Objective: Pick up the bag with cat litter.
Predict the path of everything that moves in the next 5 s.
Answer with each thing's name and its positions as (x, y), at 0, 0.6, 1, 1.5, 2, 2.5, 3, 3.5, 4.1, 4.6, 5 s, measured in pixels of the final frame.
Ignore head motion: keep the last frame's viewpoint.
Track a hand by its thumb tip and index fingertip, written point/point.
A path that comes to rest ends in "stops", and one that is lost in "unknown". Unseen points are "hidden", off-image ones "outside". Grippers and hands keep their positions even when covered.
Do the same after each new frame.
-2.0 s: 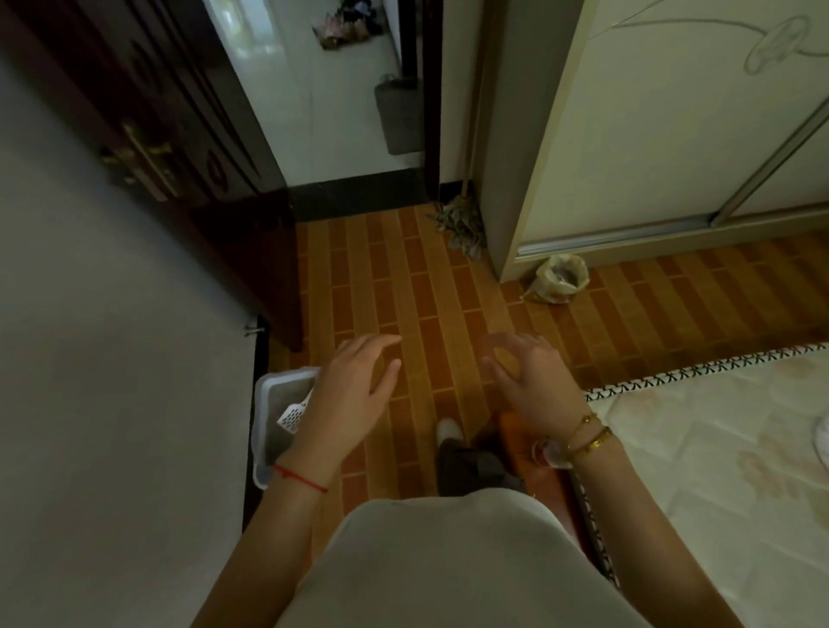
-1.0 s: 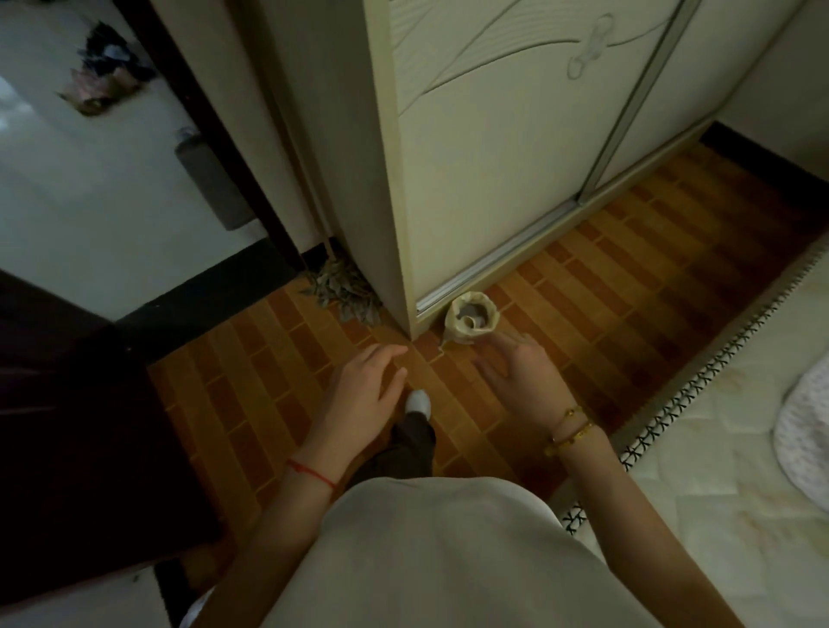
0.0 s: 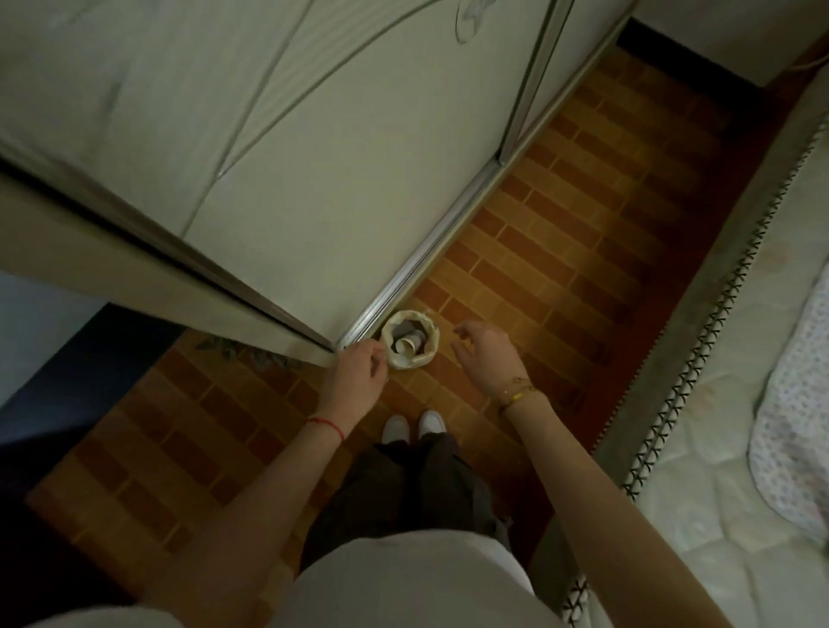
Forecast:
yellow plastic bag of cat litter: (411, 341) (411, 341) (409, 341) (410, 345) (424, 354) (460, 366) (509, 394) (487, 482) outside outside outside
printed paper cup: (409, 343) (409, 343) (409, 343) (408, 344) (422, 352) (457, 362) (511, 391) (478, 483) outside outside outside
left hand: (384, 357)/(387, 351) (388, 348)/(382, 352) (399, 348)/(386, 363) (387, 356)/(383, 362) (391, 352)/(387, 360) (416, 345)/(408, 357) (459, 353)/(450, 364) (464, 415)/(447, 410) outside/(477, 627) outside outside
right hand: (450, 339)/(453, 330) (434, 319)/(439, 308) (420, 323)/(424, 312) (432, 322)/(430, 320) (462, 337)/(460, 339) (518, 360)/(512, 371) (593, 407)/(592, 419) (561, 568)/(544, 572) outside outside outside

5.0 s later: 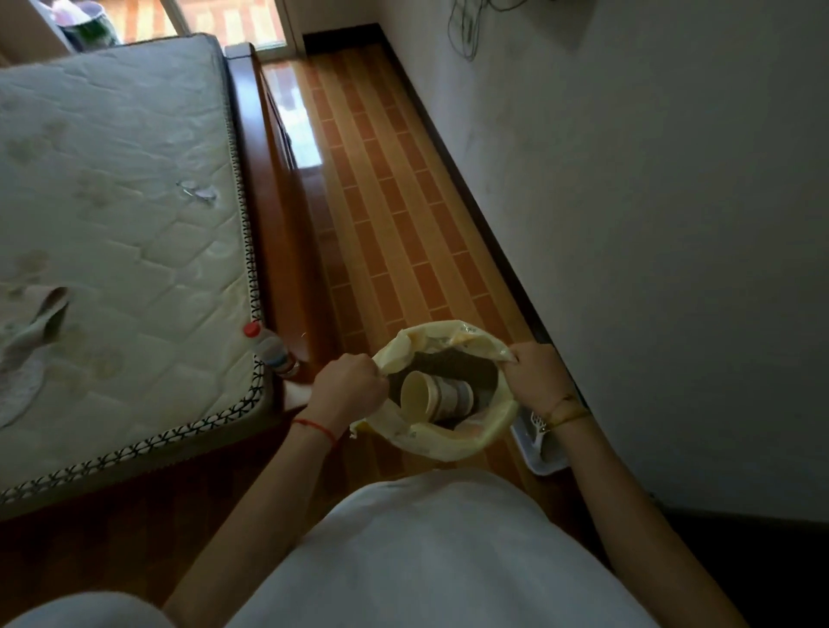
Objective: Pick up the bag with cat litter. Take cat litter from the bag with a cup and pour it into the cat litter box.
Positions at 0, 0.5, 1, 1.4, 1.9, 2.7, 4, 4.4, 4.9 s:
yellow plastic bag of cat litter: (443, 390) (520, 300) (544, 259) (525, 282) (503, 319) (499, 334) (499, 343) stops
printed paper cup: (437, 398) (515, 307) (539, 263) (522, 284) (500, 323) (493, 337) (496, 340) (495, 345) (492, 347)
left hand: (384, 374)/(372, 385) (471, 280)/(457, 296) (508, 240)/(495, 254) (495, 269)/(487, 278) (481, 309)/(475, 317) (484, 323)/(474, 331) (484, 336)/(474, 343) stops
right hand: (509, 359)/(515, 377) (578, 289)/(582, 299) (589, 258)/(588, 266) (562, 284)/(561, 286) (534, 319)/(532, 322) (523, 330)/(524, 336) (491, 346)/(513, 334) (494, 351)/(510, 336) (485, 348)/(497, 351)

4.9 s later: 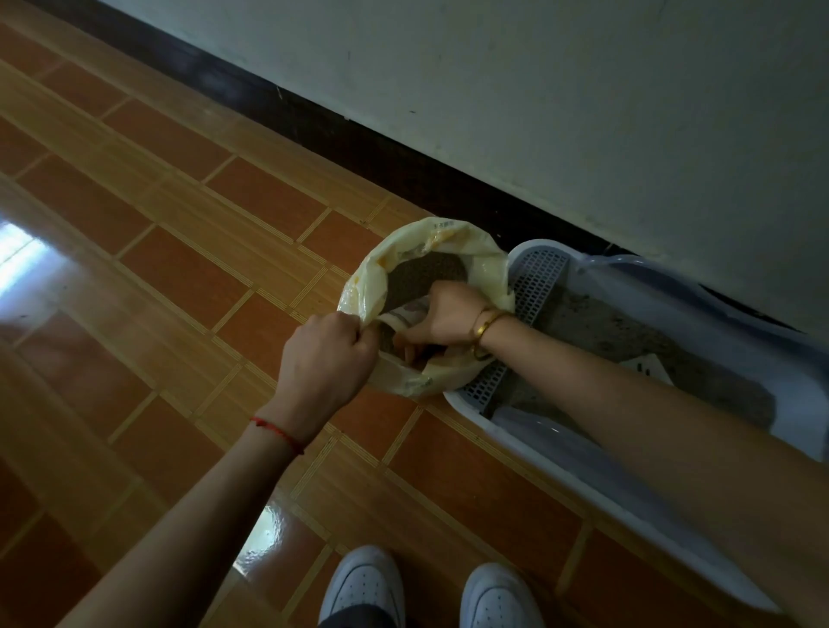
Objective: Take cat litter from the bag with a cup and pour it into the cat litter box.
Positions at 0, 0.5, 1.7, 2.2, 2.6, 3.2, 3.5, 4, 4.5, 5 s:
printed paper cup: (408, 320) (419, 294) (590, 283) (615, 331) (634, 318) (672, 329) (663, 325) (647, 301) (528, 263) (407, 295)
left hand: (371, 313)/(363, 353) (362, 302)/(350, 343) (377, 306)/(363, 349) (386, 306)/(368, 347) (384, 307)/(368, 345) (387, 307)/(372, 345) (385, 307)/(370, 346) (383, 307)/(367, 347) (372, 308)/(363, 350) (364, 306)/(357, 350)
right hand: (392, 336)/(428, 320) (407, 325)/(440, 254) (600, 286)/(594, 295) (602, 344)/(655, 312) (613, 338)/(676, 294) (652, 352)/(725, 303) (638, 359)/(706, 289) (630, 344)/(694, 250) (525, 276)/(562, 238) (398, 322)/(422, 240)

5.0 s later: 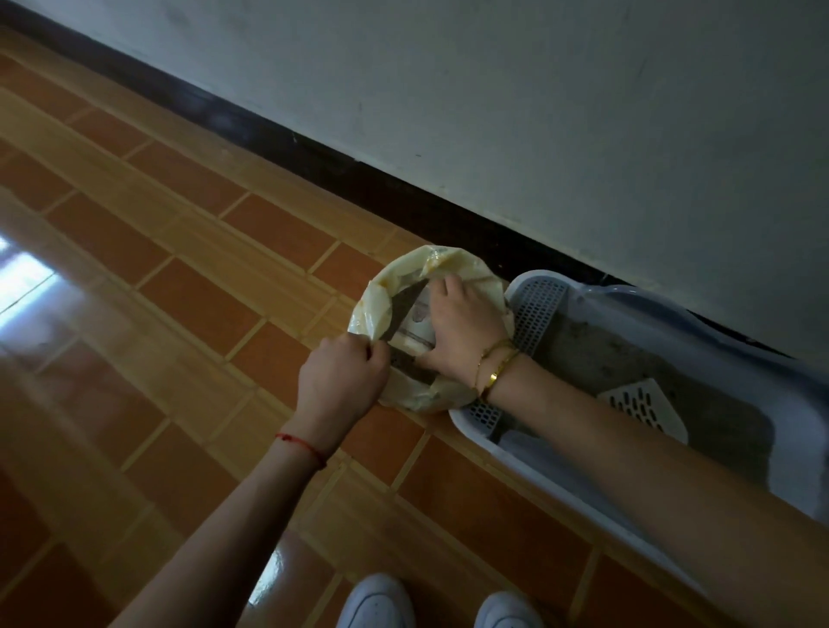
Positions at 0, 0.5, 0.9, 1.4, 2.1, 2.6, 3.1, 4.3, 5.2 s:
printed paper cup: (417, 324) (416, 339) (418, 333) (423, 335) (412, 346) (435, 316) (545, 294) (653, 349) (530, 305)
right hand: (409, 350)/(431, 272) (417, 368)/(424, 300) (412, 351)/(438, 297) (417, 351)/(451, 286) (409, 378)/(423, 317) (449, 322)/(450, 312) (566, 307)/(552, 303) (634, 382)/(680, 305) (535, 311)/(565, 258)

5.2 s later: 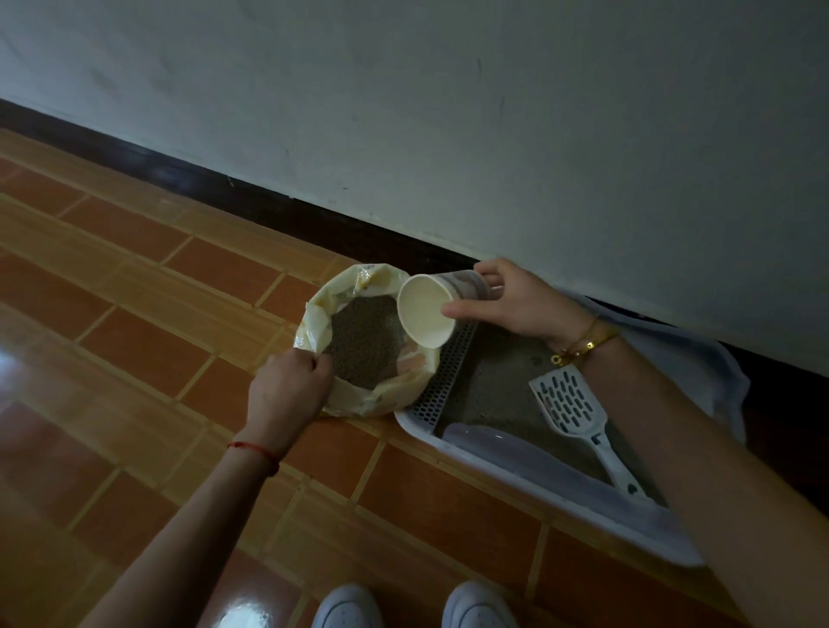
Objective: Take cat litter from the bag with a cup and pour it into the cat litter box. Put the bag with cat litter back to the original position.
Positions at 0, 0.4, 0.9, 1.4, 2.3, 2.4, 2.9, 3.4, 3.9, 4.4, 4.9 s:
yellow plastic bag of cat litter: (368, 341) (363, 339) (363, 338) (365, 338) (330, 316) (322, 313) (64, 155) hidden hidden hidden hidden
printed paper cup: (440, 304) (368, 332) (357, 356) (358, 360) (324, 333) (313, 328) outside hidden hidden hidden hidden
left hand: (324, 349)/(319, 388) (319, 350)/(316, 389) (319, 347)/(318, 385) (317, 347)/(312, 386) (267, 321)/(264, 366) (256, 322)/(254, 368) outside unknown
right hand: (445, 309)/(472, 264) (365, 343)/(392, 286) (360, 344)/(384, 301) (408, 295)/(418, 276) (375, 272)/(378, 273) (367, 269)/(371, 270) (214, 96)/(224, 90) unknown

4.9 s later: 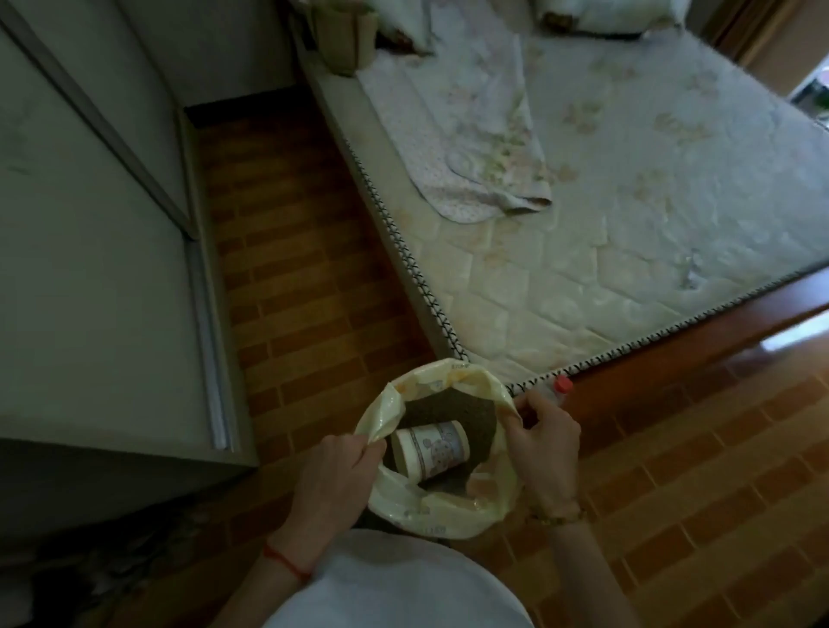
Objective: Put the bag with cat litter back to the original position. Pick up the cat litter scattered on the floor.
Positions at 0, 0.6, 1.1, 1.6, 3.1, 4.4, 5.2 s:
yellow plastic bag of cat litter: (439, 448) (282, 348) (233, 318) (213, 351) (271, 396) (262, 388) (262, 388)
printed paper cup: (431, 449) (271, 355) (231, 319) (207, 352) (267, 396) stops
left hand: (382, 436)/(380, 473) (227, 367)/(240, 393) (201, 348)/(222, 364) (195, 384)/(213, 394) (269, 422)/(276, 428) (147, 348)/(144, 345) (64, 313)/(55, 305)
right hand: (502, 408)/(507, 420) (308, 298)/(313, 302) (233, 273)/(234, 271) (210, 310)/(204, 307) (258, 363)/(255, 368) (182, 308)/(171, 311) (106, 270)/(87, 272)

